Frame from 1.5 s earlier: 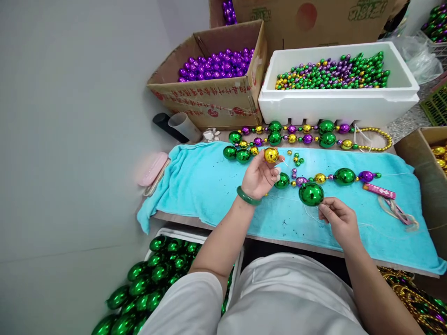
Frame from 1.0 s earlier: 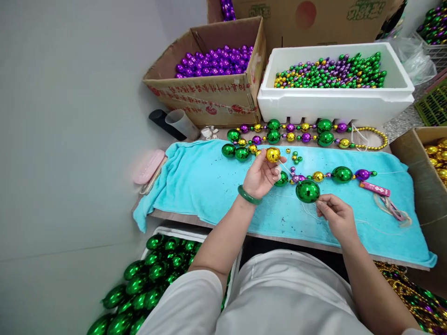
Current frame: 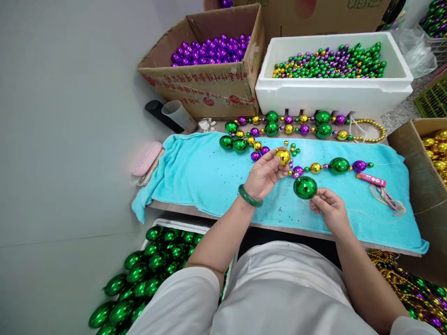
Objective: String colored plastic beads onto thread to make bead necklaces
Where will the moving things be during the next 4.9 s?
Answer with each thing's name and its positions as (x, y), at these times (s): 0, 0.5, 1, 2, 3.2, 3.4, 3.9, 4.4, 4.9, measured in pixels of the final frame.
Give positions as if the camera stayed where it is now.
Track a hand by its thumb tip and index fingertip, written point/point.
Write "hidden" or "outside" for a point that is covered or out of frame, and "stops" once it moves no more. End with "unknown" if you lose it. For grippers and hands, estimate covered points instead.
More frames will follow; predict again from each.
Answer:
large green bead: (305, 187) (310, 189) (308, 189) (297, 194) (310, 202) (312, 202) (269, 194) (258, 187) (258, 187)
medium gold bead: (283, 156) (294, 161) (297, 162) (312, 180) (312, 193) (319, 191) (279, 187) stops
long beading needle with thread: (315, 195) (320, 198) (317, 198) (319, 162) (335, 173) (359, 141) (445, 144) (400, 140) (358, 146)
partly strung bead necklace: (316, 167) (316, 167) (316, 167) (316, 167) (316, 167) (316, 167) (278, 169) stops
left hand: (281, 159)/(286, 149) (293, 169)/(293, 152) (298, 171)/(297, 155) (317, 162)/(321, 163) (324, 210)/(318, 180) (322, 212)/(315, 178) (272, 200)/(278, 182) (256, 161)/(257, 148) (298, 150)/(302, 150)
right hand: (312, 197)/(313, 196) (318, 198)/(318, 198) (316, 197)/(314, 197) (318, 183)/(315, 179) (328, 179)/(324, 175) (344, 177)/(337, 179) (424, 177)/(420, 179) (381, 179)/(377, 178) (356, 173)/(352, 170)

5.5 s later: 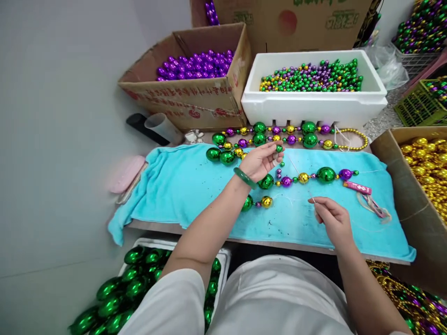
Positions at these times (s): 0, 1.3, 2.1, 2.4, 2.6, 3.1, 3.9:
long beading needle with thread: (307, 189) (309, 165) (306, 165) (298, 178) (286, 187) (287, 190) (292, 191)
small green bead: (279, 149) (322, 192) (319, 191) (309, 196) (299, 203) stops
medium purple bead: (253, 164) (253, 164) (258, 159) (263, 161) (260, 162) (259, 163) (269, 170)
left hand: (277, 148)/(283, 144) (253, 161)/(258, 154) (261, 159)/(265, 155) (257, 156)/(264, 156) (255, 157)/(263, 159) (255, 159)/(259, 161) (272, 175)/(268, 157)
right hand: (316, 205)/(310, 203) (323, 199)/(323, 198) (321, 199)/(320, 199) (312, 202)/(311, 203) (303, 208)/(303, 210) stops

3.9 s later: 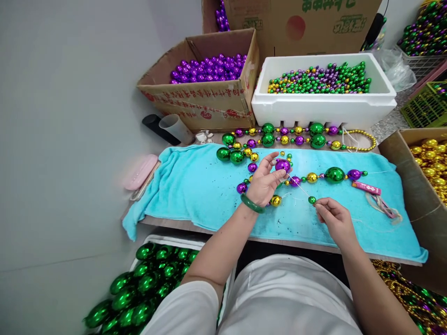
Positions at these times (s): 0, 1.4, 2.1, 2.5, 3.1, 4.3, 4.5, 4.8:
long beading needle with thread: (302, 188) (313, 169) (298, 169) (297, 172) (302, 170) (284, 179) (285, 179) (305, 193)
small green bead: (312, 200) (327, 188) (317, 190) (316, 192) (322, 194) (312, 200) (313, 199) (311, 197)
medium purple bead: (282, 167) (321, 180) (309, 181) (308, 184) (315, 187) (303, 193) stops
small gold bead: (282, 154) hidden (283, 150) (282, 153) (309, 178) (293, 184) stops
large green bead: (237, 156) (237, 156) (237, 156) (237, 156) hidden (264, 164) (267, 165) (278, 171)
left hand: (285, 172)/(279, 155) (282, 154)/(287, 152) (282, 149)/(287, 146) (281, 154)/(285, 148) (263, 163)/(265, 154) (256, 158)/(266, 161) (264, 166)/(267, 159) (281, 180)/(277, 160)
right hand: (317, 205)/(315, 208) (330, 194)/(328, 196) (322, 196)/(320, 199) (321, 198)/(319, 201) (323, 198)/(323, 199) (318, 203)/(317, 208) (318, 203)/(317, 207) (315, 201)/(315, 203)

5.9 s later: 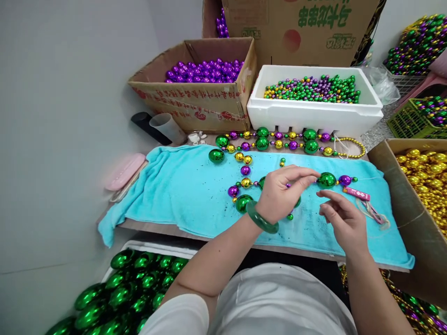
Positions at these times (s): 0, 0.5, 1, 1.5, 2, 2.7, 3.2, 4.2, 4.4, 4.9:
large green bead: (244, 203) (244, 203) (245, 206) (238, 207) (232, 207) stops
long beading needle with thread: (316, 176) (345, 184) (350, 167) (384, 161) (365, 188) (397, 173) (337, 183) (302, 187) (306, 173) (301, 180)
medium purple bead: (279, 207) (260, 210) stops
small gold bead: (286, 201) (278, 205) (271, 209) stops
large green bead: (297, 200) (307, 206) (315, 210) (315, 210) (306, 214) (282, 206) stops
small light purple bead: hidden hidden hidden hidden hidden hidden hidden (294, 172) (316, 192) (314, 198)
medium gold bead: (247, 159) (247, 159) (247, 159) (247, 159) (247, 159) (247, 159) (247, 159) (247, 159) (251, 157) (260, 152)
left hand: (315, 179)/(322, 179) (347, 213)/(352, 191) (275, 219)/(278, 204) (243, 208)/(253, 198) (313, 229)/(310, 202) (283, 183)/(282, 177) (285, 169)/(286, 168) (291, 169)/(290, 161) (263, 158)/(265, 156) (264, 157)/(264, 154)
right hand: (322, 206)/(319, 195) (319, 206)/(314, 204) (343, 195)/(340, 187) (371, 199)/(369, 197) (352, 209)/(348, 206) (382, 199)/(383, 193) (341, 201)/(337, 198) (317, 207)/(314, 208) (322, 205)/(319, 205) (318, 204)/(315, 205)

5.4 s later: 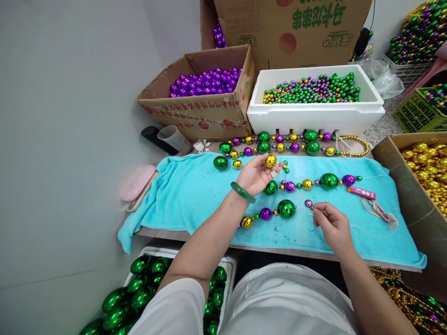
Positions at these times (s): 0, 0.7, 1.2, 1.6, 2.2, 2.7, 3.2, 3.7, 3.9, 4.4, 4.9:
long beading needle with thread: (295, 188) (299, 191) (311, 166) (309, 171) (307, 173) (300, 173) (298, 174) (298, 178) (309, 194) (308, 168) (288, 183)
small light purple bead: (309, 204) (309, 204) (323, 195) (323, 196) (322, 198) (318, 199) (315, 200) (312, 199) (311, 197) (322, 194) (309, 202)
medium gold bead: (270, 162) (285, 170) (320, 184) (318, 186) (317, 187) (312, 189) (308, 190) (305, 190) (305, 188) (318, 185) (301, 194)
small green bead: (287, 170) (287, 170) (287, 170) (290, 166) (296, 160) (288, 157) (286, 156) (290, 163) (300, 177) (312, 175) (292, 186)
medium purple bead: (249, 175) (249, 175) (249, 175) (249, 175) (249, 175) (249, 175) (249, 175) (249, 175) (249, 175) (249, 175) (269, 166)
left hand: (268, 155)/(271, 157) (296, 175)/(287, 164) (290, 164)/(293, 162) (289, 169)/(294, 171) (295, 160)/(300, 159) (286, 155)/(293, 153) (283, 155)/(290, 155) (290, 165)/(290, 162) (298, 177)/(298, 173) (251, 169)/(250, 169) (267, 166)/(270, 158)
right hand: (314, 210)/(311, 212) (313, 208)/(311, 211) (327, 200)/(324, 201) (327, 201)/(324, 202) (327, 202)/(325, 204) (324, 204)/(322, 207) (321, 205)/(319, 208) (316, 204)/(316, 207) (313, 201)/(313, 204) (324, 199)/(324, 199) (314, 206)/(313, 208)

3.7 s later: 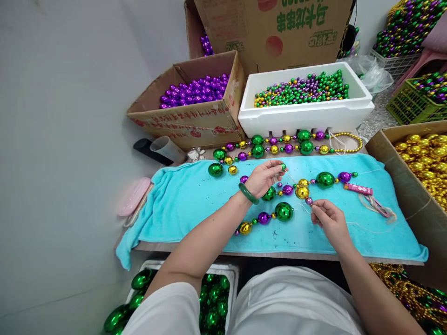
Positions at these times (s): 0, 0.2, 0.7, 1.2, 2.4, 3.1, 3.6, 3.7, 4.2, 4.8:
long beading needle with thread: (293, 181) (306, 196) (302, 169) (283, 186) (289, 191) (313, 179) (339, 161) (340, 156) (360, 177) outside
small light purple bead: (309, 200) (308, 198) (319, 195) (306, 204) (307, 207) hidden hidden hidden hidden (281, 212)
medium gold bead: (302, 192) (301, 190) (314, 186) (297, 196) (298, 199) (314, 211) (318, 222) (314, 225) (300, 217) (291, 211)
small green bead: (283, 167) (294, 180) (307, 176) (287, 189) (288, 191) hidden hidden hidden hidden (301, 213)
medium purple bead: (244, 180) (244, 180) (244, 180) (262, 172) (273, 178) (311, 201) (324, 219) (324, 219) (313, 210) (311, 214)
left hand: (284, 168)/(283, 165) (293, 180)/(293, 175) (247, 175)/(246, 174) (261, 171)/(264, 163) (279, 184)/(268, 162) (310, 180)/(312, 179) (343, 164)/(344, 161) (335, 161)/(334, 152) (329, 212)/(325, 201) (268, 230)/(267, 213)
right hand: (313, 205)/(313, 208) (310, 202)/(310, 205) (321, 200)/(321, 199) (311, 208)/(310, 210) (311, 211)/(311, 214) (330, 209)/(329, 205) (321, 202)/(318, 203) (322, 202)/(320, 204) (339, 193)/(338, 192) (400, 193)/(395, 193)

